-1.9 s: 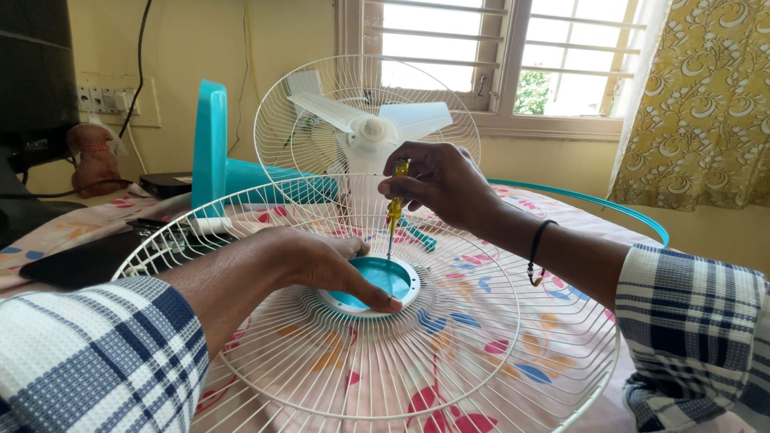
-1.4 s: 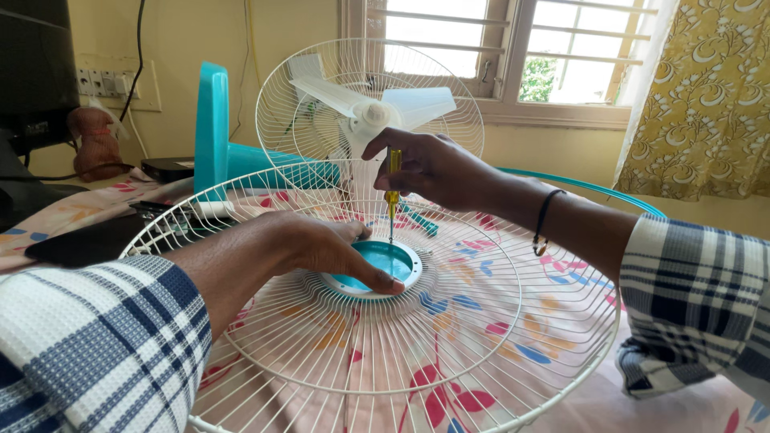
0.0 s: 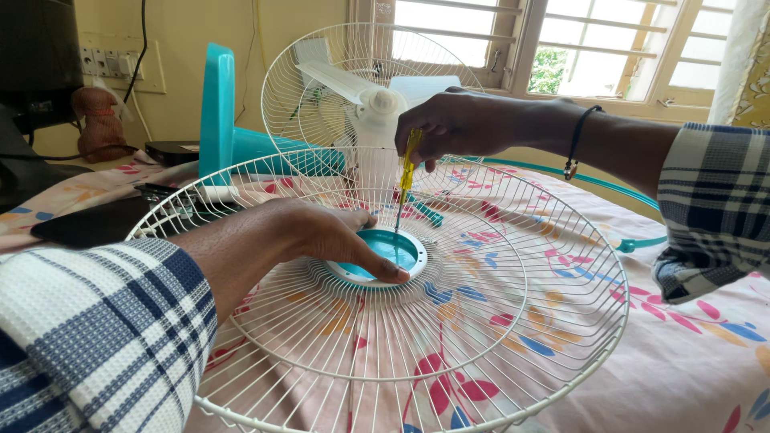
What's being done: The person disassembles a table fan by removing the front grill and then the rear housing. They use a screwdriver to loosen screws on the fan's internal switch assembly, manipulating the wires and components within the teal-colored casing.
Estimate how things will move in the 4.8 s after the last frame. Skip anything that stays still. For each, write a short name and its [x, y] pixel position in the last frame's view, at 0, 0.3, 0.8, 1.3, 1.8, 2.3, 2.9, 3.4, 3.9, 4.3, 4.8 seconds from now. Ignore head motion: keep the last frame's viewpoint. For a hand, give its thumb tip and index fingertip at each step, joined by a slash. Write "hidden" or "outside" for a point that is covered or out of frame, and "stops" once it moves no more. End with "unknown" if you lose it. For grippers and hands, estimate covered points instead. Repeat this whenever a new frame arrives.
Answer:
right hand: [415, 155]/[405, 151] [413, 189]/[401, 186] [400, 191]/[419, 181] [417, 202]/[410, 176] [415, 202]/[398, 189] [413, 197]/[406, 195] [398, 201]/[421, 197] [423, 203]/[414, 194] [412, 196]/[401, 199] [413, 199]/[418, 201] [397, 202]/[426, 207]

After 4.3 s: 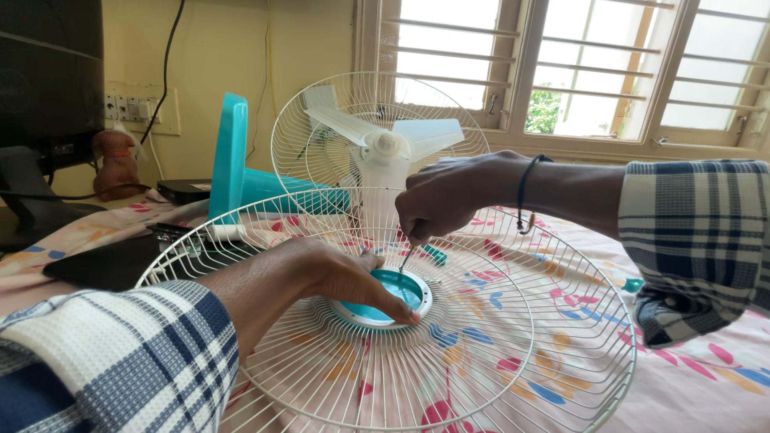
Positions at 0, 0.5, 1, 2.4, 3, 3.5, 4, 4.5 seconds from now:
yellow screwdriver: [420, 233] [416, 230] [438, 237] [423, 222] [418, 231] [419, 237] [423, 227] [425, 230]
left hand: [410, 323]/[373, 264] [412, 324]/[377, 264] [414, 324]/[372, 266] [420, 310]/[375, 260] [421, 314]/[375, 261] stops
right hand: [417, 240]/[423, 242] [402, 243]/[430, 248] [450, 253]/[442, 233] [423, 241]/[420, 234] [419, 239]/[420, 236] [414, 243]/[427, 241] [427, 245]/[416, 235] [429, 246]/[417, 240]

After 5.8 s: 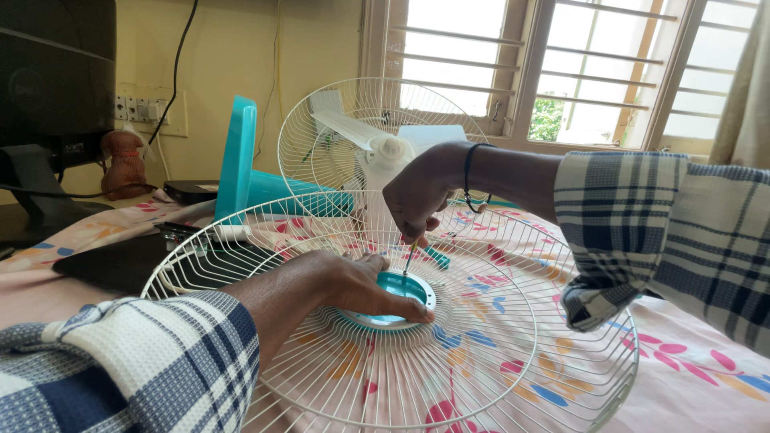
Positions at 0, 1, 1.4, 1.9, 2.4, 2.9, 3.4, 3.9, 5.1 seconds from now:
yellow screwdriver: [419, 235] [417, 227] [413, 226] [418, 235] [471, 233] [466, 189] [439, 215] [429, 231] [403, 231]
left hand: [427, 318]/[381, 265] [427, 315]/[383, 264] [425, 311]/[380, 262] [422, 315]/[379, 263] [393, 260]/[366, 224] [373, 269]/[368, 242] [411, 316]/[366, 265] [406, 322]/[361, 268] [409, 322]/[366, 268]
right hand: [414, 244]/[425, 249] [423, 231]/[404, 227] [419, 240]/[410, 235] [412, 234]/[430, 229] [485, 240]/[479, 224] [485, 171]/[482, 183] [444, 191]/[445, 188] [439, 207]/[438, 204] [393, 226]/[396, 215]

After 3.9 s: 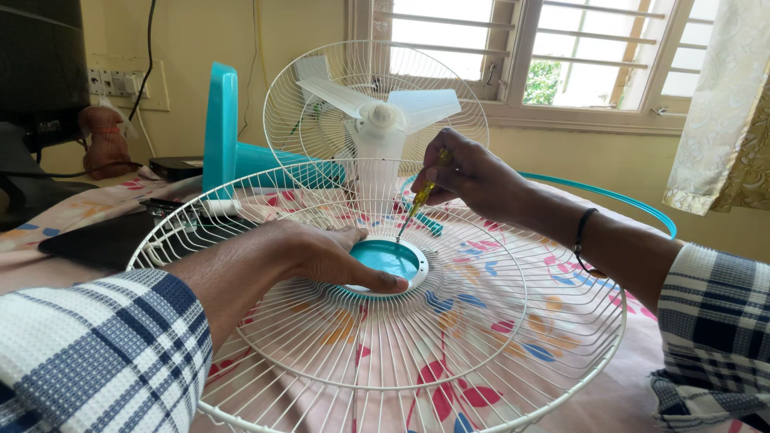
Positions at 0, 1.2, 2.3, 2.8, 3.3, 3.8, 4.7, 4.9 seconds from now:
yellow screwdriver: [422, 195] [394, 195] [390, 191] [398, 191] [415, 196] [470, 158] [448, 235] [451, 229]
left hand: [401, 286]/[356, 237] [405, 286]/[360, 237] [404, 281]/[359, 232] [403, 284]/[356, 238] [404, 284]/[356, 235] [399, 279]/[354, 246] [161, 258]/[181, 267] [148, 237]/[167, 247]
right hand: [432, 170]/[431, 167] [385, 191]/[387, 179] [395, 213]/[394, 201] [394, 216]/[402, 197] [402, 221]/[437, 218] [462, 166]/[470, 182] [447, 255]/[435, 242] [450, 243]/[437, 226]

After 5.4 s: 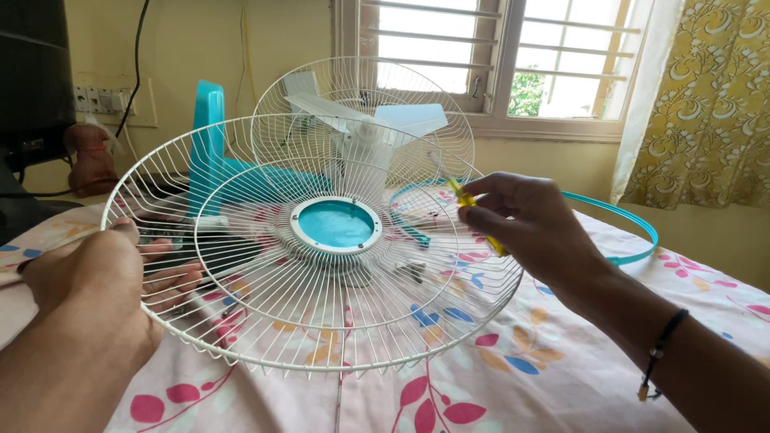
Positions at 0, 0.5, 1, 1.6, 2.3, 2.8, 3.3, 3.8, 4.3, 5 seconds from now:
yellow screwdriver: [467, 202] [514, 280] [477, 284] stops
white front fan grill with teal hub: [336, 225] [315, 220] [343, 209] [400, 188] [376, 152] [248, 117] outside outside outside outside
left hand: [119, 247]/[135, 254] [95, 249]/[111, 256] [127, 225]/[135, 237] [180, 201]/[217, 218] [200, 191]/[274, 216] [179, 192]/[135, 202] outside outside outside outside
right hand: [463, 216]/[460, 203] [506, 270]/[499, 268] [521, 212]/[494, 242] [579, 254]/[568, 256] [517, 241]/[500, 248] [382, 228]/[367, 224] [230, 208]/[243, 219] [193, 211]/[194, 213] [209, 248]/[212, 240] [209, 265]/[211, 262]

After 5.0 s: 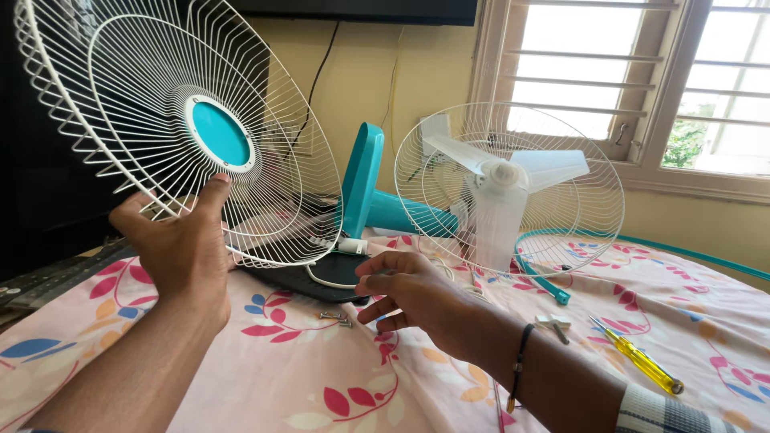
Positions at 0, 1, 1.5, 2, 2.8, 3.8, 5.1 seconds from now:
white front fan grill with teal hub: [220, 133] [225, 136] [257, 128] [285, 146] stops
teal table fan body with blades and rear grill: [458, 212] [458, 212] [458, 212] [458, 212] [466, 205] [491, 207] [505, 194]
left hand: [223, 176]/[149, 192] [263, 208]/[188, 221] [258, 130]/[178, 137] [333, 215]/[315, 237] [439, 212]/[425, 215] [515, 232]/[484, 220] [544, 235]/[538, 238]
right hand: [365, 281]/[362, 278] [349, 279]/[351, 270] [381, 285]/[379, 279] [501, 266]/[498, 258] [565, 245]/[564, 255] [597, 251]/[602, 252] [538, 214]/[529, 207]

